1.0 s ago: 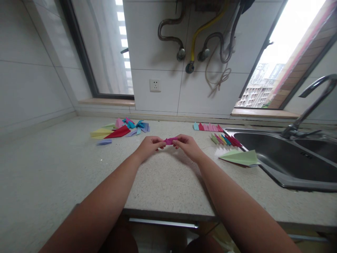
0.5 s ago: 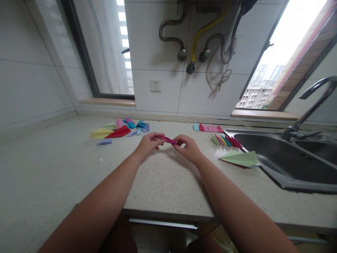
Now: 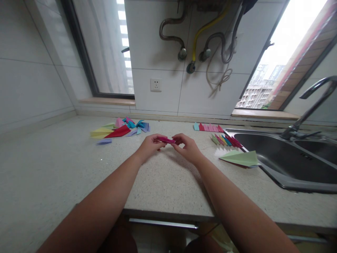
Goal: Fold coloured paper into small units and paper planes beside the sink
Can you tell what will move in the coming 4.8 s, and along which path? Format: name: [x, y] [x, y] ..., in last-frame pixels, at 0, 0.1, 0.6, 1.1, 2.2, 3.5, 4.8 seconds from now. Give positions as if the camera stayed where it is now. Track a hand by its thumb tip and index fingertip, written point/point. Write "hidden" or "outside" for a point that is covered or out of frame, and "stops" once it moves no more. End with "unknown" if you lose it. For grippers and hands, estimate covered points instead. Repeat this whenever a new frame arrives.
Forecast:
magenta folded paper unit: [167, 141] [167, 139] [168, 140] [170, 137] [168, 138] [175, 132] [223, 125]
left hand: [167, 144]/[167, 138] [167, 143]/[167, 138] [168, 142]/[168, 139] [169, 144]/[166, 137] [169, 144]/[169, 139] [171, 147]/[173, 143] [186, 143]/[187, 139]
right hand: [173, 145]/[172, 140] [173, 144]/[173, 140] [170, 146]/[172, 141] [169, 146]/[171, 140] [170, 146]/[170, 140] [175, 141]/[176, 134] [223, 130]/[227, 131]

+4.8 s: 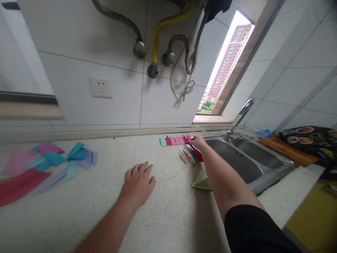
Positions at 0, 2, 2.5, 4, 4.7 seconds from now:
small lavender folded paper unit: outside outside outside outside [91, 198]
left hand: [153, 177]/[154, 166] [148, 176]/[152, 169] [144, 171]/[148, 165] outside [95, 205]/[102, 186]
right hand: [188, 142]/[191, 142] [137, 174]/[134, 173] [135, 167]/[131, 167] [131, 168]/[127, 171] [128, 172]/[125, 175]

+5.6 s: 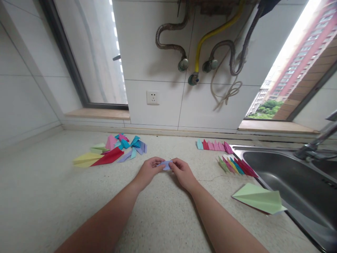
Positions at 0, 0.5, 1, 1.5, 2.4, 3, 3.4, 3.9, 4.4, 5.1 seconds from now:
right hand: [170, 163]/[168, 166] [169, 164]/[168, 167] [169, 166]/[170, 170] [169, 163]/[170, 168] [167, 167]/[169, 168] [167, 168]/[170, 172] [169, 164]/[171, 165] [171, 162]/[171, 157] [168, 165]/[168, 161] [169, 167]/[170, 158]

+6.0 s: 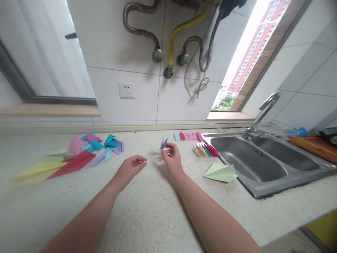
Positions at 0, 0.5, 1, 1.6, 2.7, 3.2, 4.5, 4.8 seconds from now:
small lavender folded paper unit: [163, 144] [162, 149] [148, 157] [151, 157] hidden [197, 138] stops
right hand: [162, 150]/[166, 145] [162, 155]/[164, 149] [148, 167]/[152, 155] [183, 180]/[181, 183] [195, 158]/[190, 158] [193, 159]/[188, 159] stops

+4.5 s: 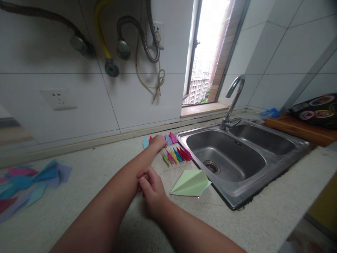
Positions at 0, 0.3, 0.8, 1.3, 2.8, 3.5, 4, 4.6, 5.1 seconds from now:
lavender paper plane: [61, 175] [61, 175] [61, 175] [61, 175] [61, 175] [61, 175] [61, 175] [61, 175] [64, 168]
left hand: [166, 144]/[165, 146] [167, 144]/[166, 146] [168, 144]/[166, 147] [168, 143]/[165, 147] [77, 235]/[94, 213] [71, 223]/[84, 205] [72, 221]/[85, 204] [58, 178]/[60, 164] [71, 177]/[65, 168]
right hand: [141, 178]/[139, 179] [141, 177]/[139, 179] [140, 177]/[138, 180] [141, 177]/[140, 180] [134, 185]/[133, 189] [110, 187]/[115, 184] [109, 182]/[111, 182] stops

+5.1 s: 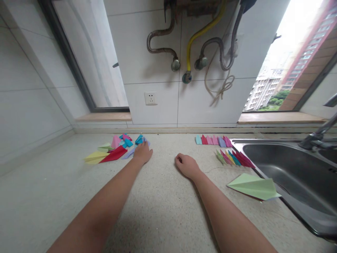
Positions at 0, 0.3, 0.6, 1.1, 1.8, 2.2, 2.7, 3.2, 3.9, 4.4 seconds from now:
lavender paper plane: [146, 143] [149, 145] [157, 156] [161, 158] [158, 153] [154, 157] [160, 157] [161, 156] [162, 153] [161, 153]
left hand: [152, 149]/[148, 143] [149, 151]/[148, 143] [150, 159]/[151, 153] [155, 163]/[157, 155] [149, 157]/[149, 150] [156, 163]/[159, 159] [157, 169]/[161, 165] [159, 167]/[161, 166] [157, 162]/[158, 164] [157, 163]/[159, 165]
right hand: [177, 159]/[177, 162] [177, 159]/[177, 162] [178, 157]/[177, 157] [175, 156]/[174, 160] [172, 158]/[172, 157] [165, 164]/[166, 165] [161, 172]/[162, 172] [161, 168]/[162, 168] [163, 165]/[164, 165] [163, 165]/[163, 165]

